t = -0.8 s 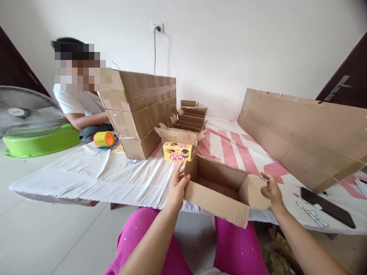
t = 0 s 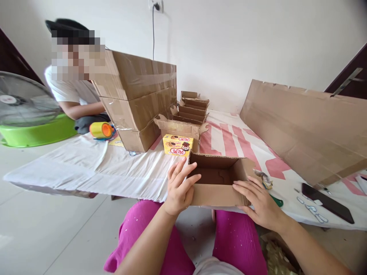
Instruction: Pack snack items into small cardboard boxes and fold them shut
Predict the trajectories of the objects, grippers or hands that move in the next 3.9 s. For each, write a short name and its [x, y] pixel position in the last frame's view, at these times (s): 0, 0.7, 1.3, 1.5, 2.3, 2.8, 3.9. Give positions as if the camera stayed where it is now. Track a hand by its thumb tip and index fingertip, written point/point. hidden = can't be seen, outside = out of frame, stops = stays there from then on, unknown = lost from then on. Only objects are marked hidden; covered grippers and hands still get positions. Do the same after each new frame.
small brown cardboard box: [218, 183] [220, 174] [216, 172] [216, 172] [217, 172] [217, 171] [219, 174]
left hand: [190, 182]/[199, 176] [196, 170]/[196, 175] [193, 168]/[193, 173] [193, 168]/[193, 174] [192, 171]/[196, 172] [195, 174]/[196, 169] [193, 172]/[196, 176]
right hand: [240, 204]/[233, 187] [240, 170]/[240, 163] [224, 163]/[220, 157] [222, 163]/[218, 160] [218, 168]/[216, 159] [213, 174]/[208, 161] [225, 166]/[224, 161]

